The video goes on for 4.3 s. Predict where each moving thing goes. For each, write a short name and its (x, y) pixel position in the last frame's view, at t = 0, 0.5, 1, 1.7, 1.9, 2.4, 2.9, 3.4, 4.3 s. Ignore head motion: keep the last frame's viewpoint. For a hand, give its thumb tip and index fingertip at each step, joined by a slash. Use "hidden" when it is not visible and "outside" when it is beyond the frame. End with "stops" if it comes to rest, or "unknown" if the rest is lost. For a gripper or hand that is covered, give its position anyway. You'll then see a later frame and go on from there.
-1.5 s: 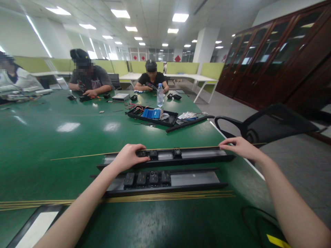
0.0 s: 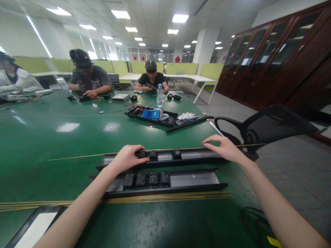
right hand: (205, 144)/(203, 144) (189, 149)/(186, 150) (188, 150)/(181, 149) (187, 150)/(180, 149) (187, 150)/(181, 149) (187, 151)/(181, 149) (187, 150)/(181, 149) (186, 150)/(180, 147) (183, 149)/(181, 151)

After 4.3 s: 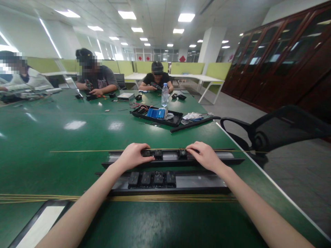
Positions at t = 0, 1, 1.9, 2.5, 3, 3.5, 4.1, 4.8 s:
right hand: (189, 149)/(187, 151) (187, 148)/(187, 151) (187, 149)/(187, 151) (190, 148)/(191, 152) (193, 149)/(194, 151) (195, 149)/(196, 151) (198, 149)/(199, 152) (200, 149)/(201, 152)

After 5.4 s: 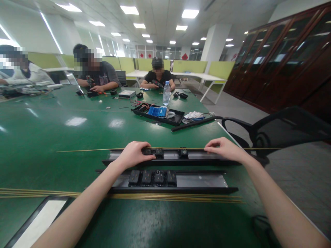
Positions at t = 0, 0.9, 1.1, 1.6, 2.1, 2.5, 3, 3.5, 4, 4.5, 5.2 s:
right hand: (204, 149)/(205, 152) (210, 149)/(211, 152) (210, 149)/(212, 153) (213, 149)/(215, 152) (219, 150)/(219, 152) (221, 150)/(221, 152) (224, 150)/(225, 152) (230, 150)/(230, 152) (233, 149)/(233, 152) (236, 150)/(236, 152) (236, 150)/(236, 152)

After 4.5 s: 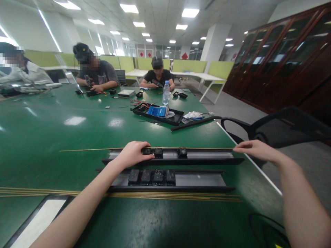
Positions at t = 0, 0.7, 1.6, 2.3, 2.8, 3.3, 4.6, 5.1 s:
long thin brass rod: (170, 148) (170, 148) (169, 148) (168, 147) (168, 148) (165, 147) (163, 147) (166, 148)
right hand: (234, 149)/(234, 151) (234, 150)/(234, 152) (232, 149)/(231, 151) (210, 147)/(208, 147) (188, 148)/(184, 149) stops

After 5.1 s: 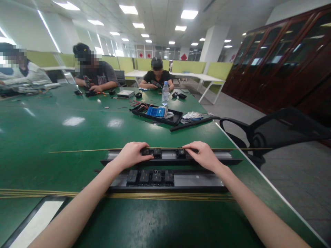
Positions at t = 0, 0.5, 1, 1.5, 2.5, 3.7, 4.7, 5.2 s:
right hand: (187, 149)/(182, 149) (188, 148)/(184, 149) (190, 149)/(187, 149) (193, 149)/(191, 150) (202, 149)/(201, 149) (209, 149)/(209, 150) (216, 150)/(215, 151) (219, 150)/(219, 151)

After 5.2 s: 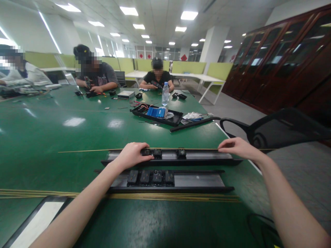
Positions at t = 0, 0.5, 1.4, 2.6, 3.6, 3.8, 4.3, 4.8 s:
right hand: (219, 150)/(219, 151) (222, 150)/(223, 151) (227, 150)/(227, 151) (204, 146)/(202, 145) (189, 148)/(188, 151) (188, 148)/(188, 151) (189, 149)/(188, 151) (189, 149)/(187, 148)

